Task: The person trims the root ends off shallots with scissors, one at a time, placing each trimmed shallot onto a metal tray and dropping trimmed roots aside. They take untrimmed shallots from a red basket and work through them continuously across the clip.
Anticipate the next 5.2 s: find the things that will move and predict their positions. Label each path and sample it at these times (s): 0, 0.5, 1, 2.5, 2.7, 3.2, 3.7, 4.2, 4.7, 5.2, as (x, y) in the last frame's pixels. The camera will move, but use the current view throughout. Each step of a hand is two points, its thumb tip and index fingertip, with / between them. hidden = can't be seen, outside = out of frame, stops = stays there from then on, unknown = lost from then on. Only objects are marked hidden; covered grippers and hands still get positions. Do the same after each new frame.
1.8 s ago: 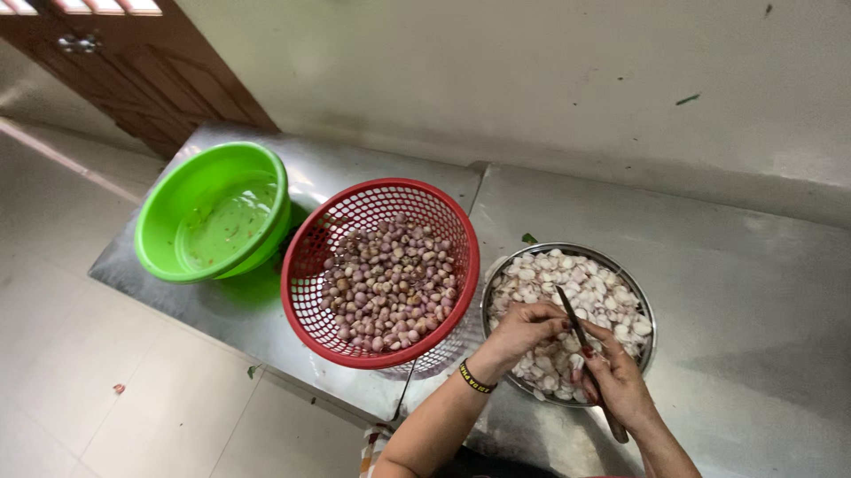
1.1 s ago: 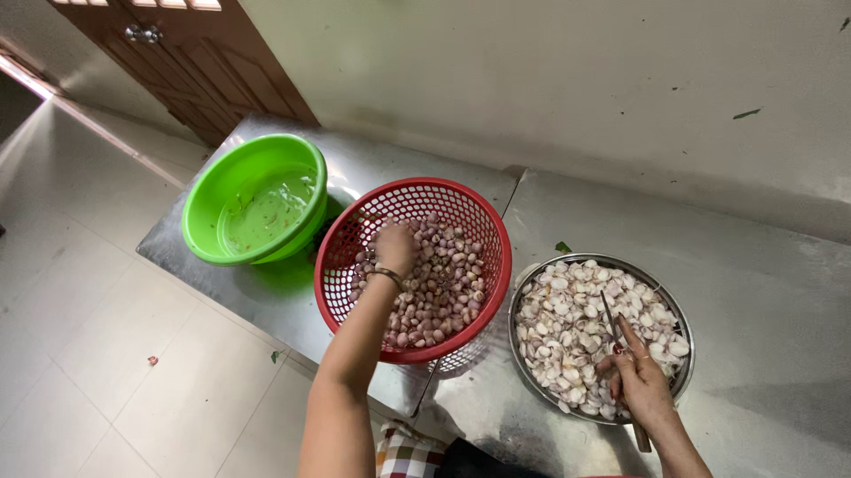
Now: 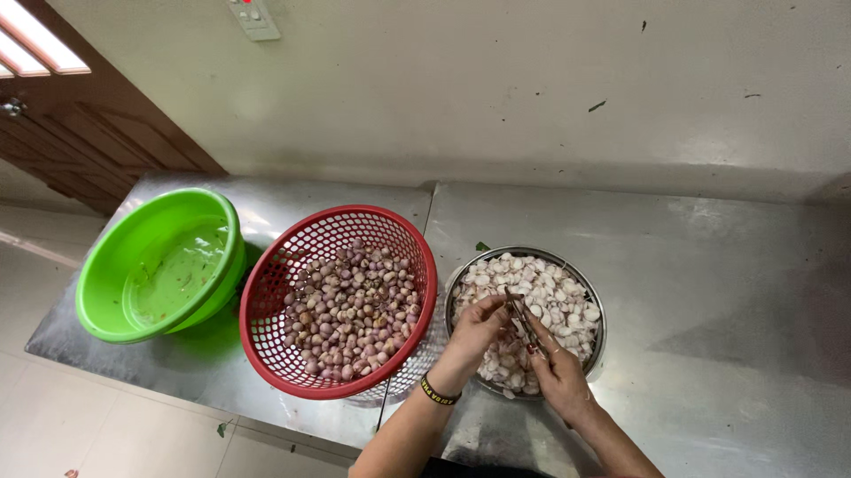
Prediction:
small purple shallot: (512, 308) (513, 317) (515, 320) (523, 325) (519, 318) (518, 320) (521, 323) (517, 316) stops
left hand: (508, 311)/(515, 299) (515, 328)/(521, 310) (511, 323)/(518, 319) (520, 324)/(523, 325) (514, 318)/(518, 315) (516, 321)/(519, 319) (516, 326)/(522, 324) (512, 319)/(517, 313) (515, 316)/(520, 313) (519, 319)/(524, 315)
right hand: (536, 356)/(531, 314) (542, 368)/(535, 324) (537, 359)/(532, 320) (538, 352)/(532, 316) (538, 353)/(532, 318) (535, 356)/(529, 318) (534, 341)/(524, 315) (542, 352)/(531, 321) (538, 333)/(527, 343) (540, 337)/(531, 310)

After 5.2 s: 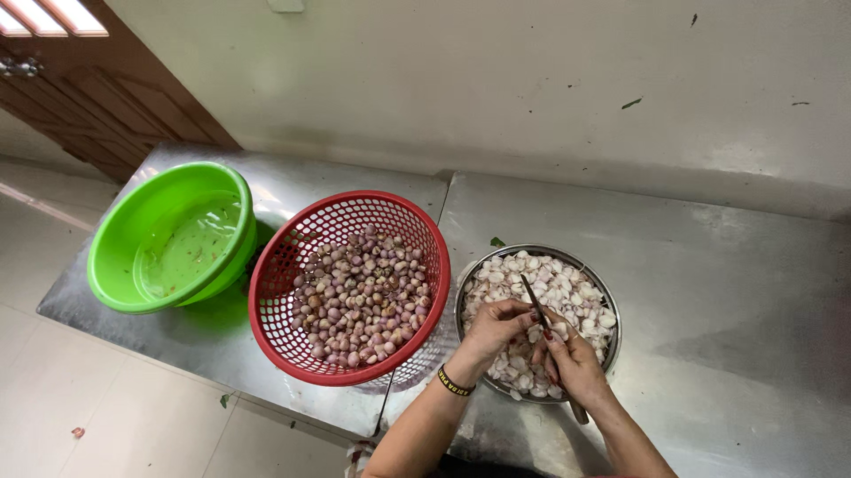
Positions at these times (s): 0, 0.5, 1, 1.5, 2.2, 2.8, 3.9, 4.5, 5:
left hand: (531, 316)/(536, 313) (530, 319)/(533, 318) (525, 310)/(528, 307) (532, 319)/(537, 321) (523, 323)/(524, 311) (387, 276)/(381, 273) (528, 321)/(532, 316) (519, 317)/(522, 312) (523, 322)/(525, 318)
right hand: (550, 335)/(542, 308) (545, 341)/(539, 312) (551, 341)/(539, 319) (548, 338)/(541, 317) (559, 332)/(560, 301) (556, 336)/(556, 301) (546, 351)/(543, 315) (540, 360)/(533, 320) (538, 345)/(535, 310)

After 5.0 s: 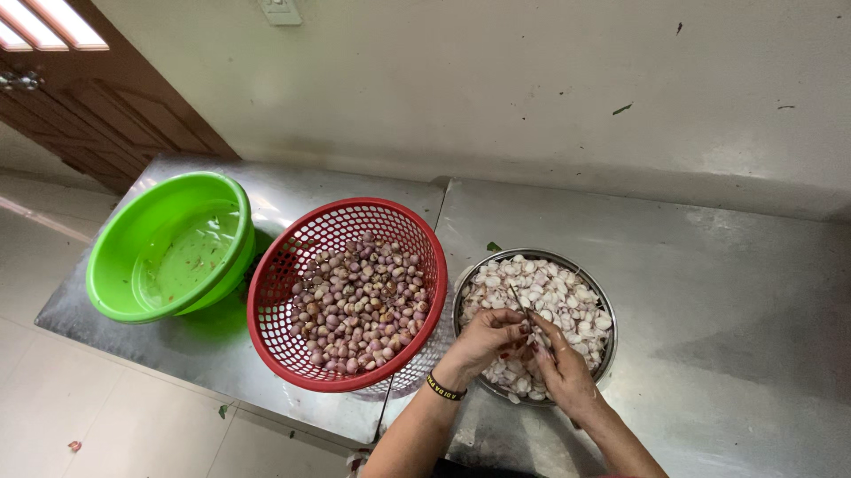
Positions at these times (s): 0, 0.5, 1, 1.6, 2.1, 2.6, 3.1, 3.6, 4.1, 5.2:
wooden-handled knife: (541, 351) (544, 355) (545, 353) (549, 361) (546, 352) (550, 359) (556, 357) (558, 361) (553, 357) (545, 352)
right hand: (536, 348)/(533, 314) (544, 363)/(536, 325) (541, 354)/(537, 322) (550, 367)/(540, 330) (543, 348)/(536, 318) (549, 358)/(544, 329) (557, 347)/(539, 343) (558, 351)/(541, 374) (547, 362)/(547, 331) (544, 367)/(548, 326)

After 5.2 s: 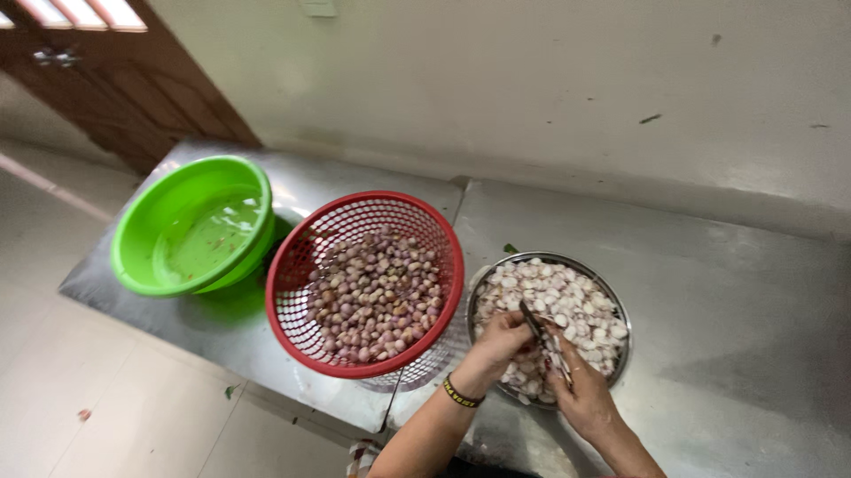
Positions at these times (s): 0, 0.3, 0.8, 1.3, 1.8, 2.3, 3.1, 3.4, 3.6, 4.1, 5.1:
wooden-handled knife: (555, 358) (567, 348) (577, 343) (572, 331) (565, 339) (549, 339) (564, 332) (563, 330) (545, 337) (544, 340) (537, 341)
small purple shallot: (532, 327) (548, 320) hidden hidden hidden hidden hidden hidden hidden hidden hidden
small purple shallot: hidden hidden hidden hidden hidden (499, 303) (523, 315) (535, 308) (523, 306) (522, 313) (511, 304)
left hand: (538, 326)/(546, 329) (545, 321)/(553, 322) (537, 326)/(535, 304) (408, 271)/(409, 264) (407, 273)/(408, 263) (496, 312)/(504, 287) (526, 316)/(528, 301) (536, 308)/(544, 292) (528, 301)/(537, 292) (525, 313)/(533, 308) (518, 301)/(531, 298)
right hand: (552, 373)/(559, 333) (564, 351)/(570, 321) (570, 333)/(573, 311) (564, 324)/(556, 297) (557, 331)/(557, 295) (545, 334)/(544, 308) (550, 321)/(562, 293) (549, 324)/(569, 285) (541, 338)/(543, 307) (539, 344)/(539, 310) (530, 348)/(532, 308)

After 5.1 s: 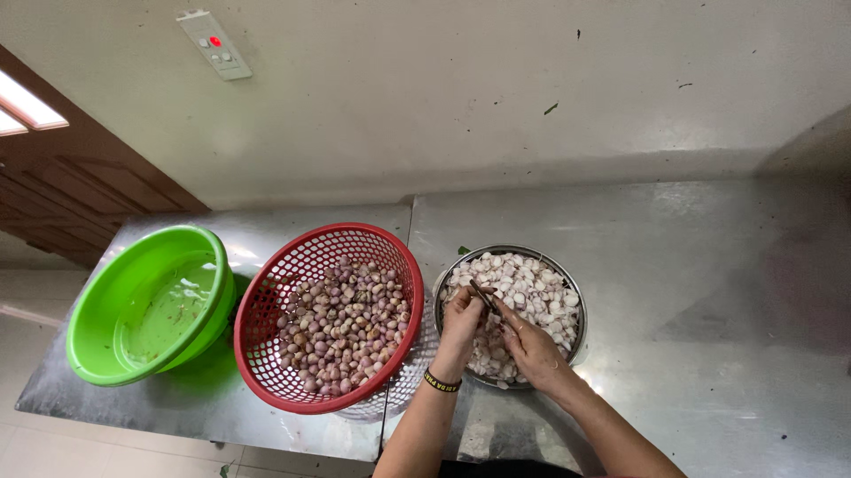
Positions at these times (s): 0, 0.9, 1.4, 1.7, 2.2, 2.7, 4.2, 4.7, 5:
wooden-handled knife: (507, 323) (509, 325) (510, 328) (514, 328) (521, 328) (520, 341) stops
small purple shallot: (477, 296) (486, 300) (489, 306) (488, 302) (496, 303) (489, 301) stops
left hand: (483, 292)/(493, 286) (490, 301)/(495, 292) (492, 305)/(497, 305) (488, 297)/(495, 296) (493, 302)/(499, 296) (487, 300)/(493, 292) (496, 304)/(496, 301) (491, 294)/(495, 294) (496, 301)/(498, 301)
right hand: (502, 331)/(495, 294) (508, 331)/(501, 298) (507, 326)/(498, 299) (513, 324)/(504, 298) (521, 314)/(506, 303) (515, 333)/(504, 303) stops

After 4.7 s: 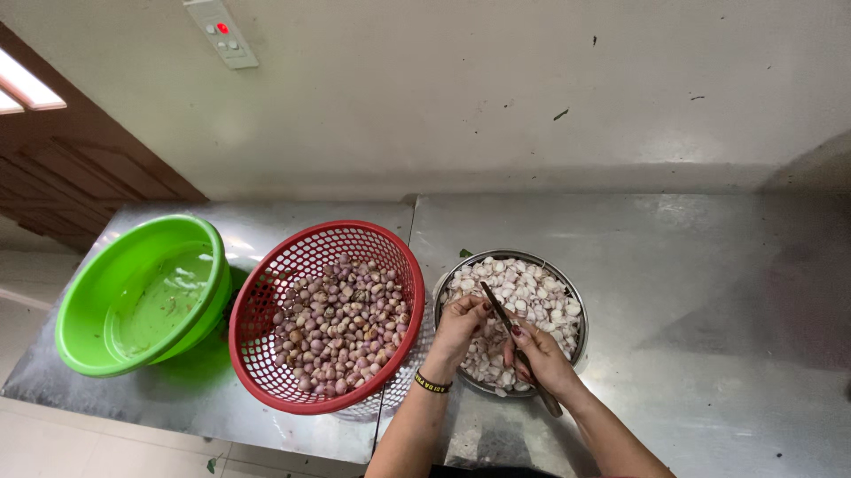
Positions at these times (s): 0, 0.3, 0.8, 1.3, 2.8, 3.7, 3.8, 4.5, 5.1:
small purple shallot: (487, 305) (488, 311) (493, 312) (490, 308) (504, 317) (495, 304) (496, 301) (487, 302) (500, 309)
left hand: (491, 300)/(495, 300) (495, 307)/(498, 308) (499, 306)/(501, 309) (491, 302)/(494, 306) (509, 308)/(507, 308) (498, 303)/(503, 284) (496, 301)/(502, 281) (492, 300)/(495, 291) (501, 309)/(503, 300)
right hand: (518, 331)/(503, 312) (517, 337)/(503, 311) (514, 325)/(501, 314) (519, 332)/(505, 311) (515, 321)/(501, 312) (524, 326)/(509, 322) (522, 331)/(517, 308) (511, 347)/(512, 308) (516, 328)/(512, 297)

